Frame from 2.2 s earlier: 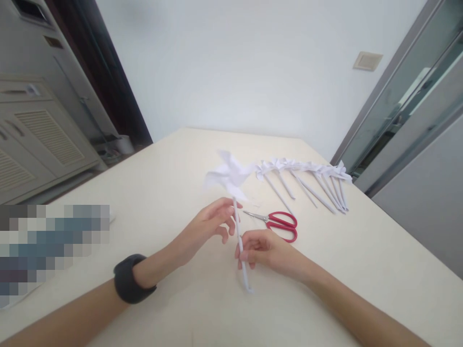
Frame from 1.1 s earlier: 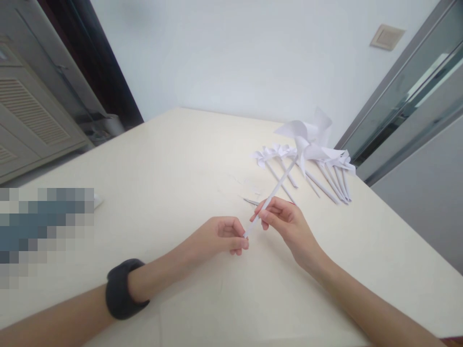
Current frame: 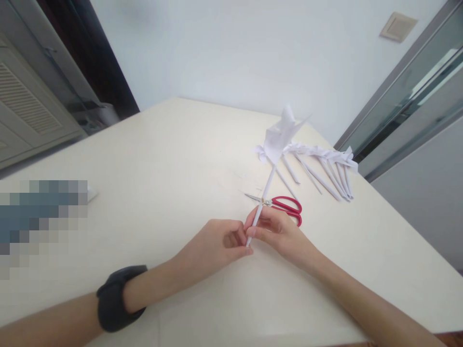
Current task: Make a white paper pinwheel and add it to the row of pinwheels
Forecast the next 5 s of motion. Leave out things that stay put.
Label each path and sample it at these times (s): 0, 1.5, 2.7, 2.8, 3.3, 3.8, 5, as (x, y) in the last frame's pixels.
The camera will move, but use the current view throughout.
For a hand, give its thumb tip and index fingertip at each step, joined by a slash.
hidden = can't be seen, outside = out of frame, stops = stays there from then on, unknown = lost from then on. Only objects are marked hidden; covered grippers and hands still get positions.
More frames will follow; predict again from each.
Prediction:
white paper pinwheel: (277, 147) (255, 148) (288, 151) stops
left hand: (251, 248)/(244, 251) (217, 201)/(226, 206) (221, 205)/(227, 209) (221, 205)/(227, 209) (222, 207)/(227, 210) (233, 211)/(236, 202) (46, 210)/(42, 195)
right hand: (247, 230)/(247, 231) (252, 220)/(249, 214) (309, 188)/(309, 184) unknown

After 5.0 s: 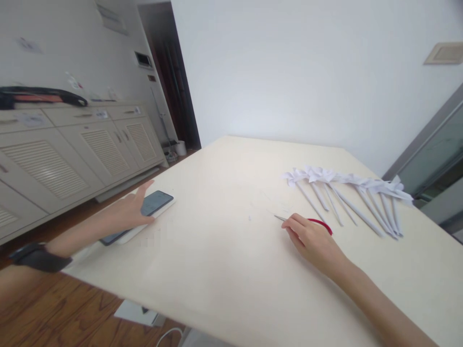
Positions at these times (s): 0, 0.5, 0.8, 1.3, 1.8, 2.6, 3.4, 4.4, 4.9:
smartphone with white cable: (145, 210) (163, 223) (172, 230) (186, 240) (185, 241) (187, 247) stops
right hand: (285, 236)/(284, 228) (282, 240)/(280, 231) (283, 241)/(281, 232) (262, 254)/(254, 245) (185, 271)/(173, 250) (189, 272)/(174, 254) stops

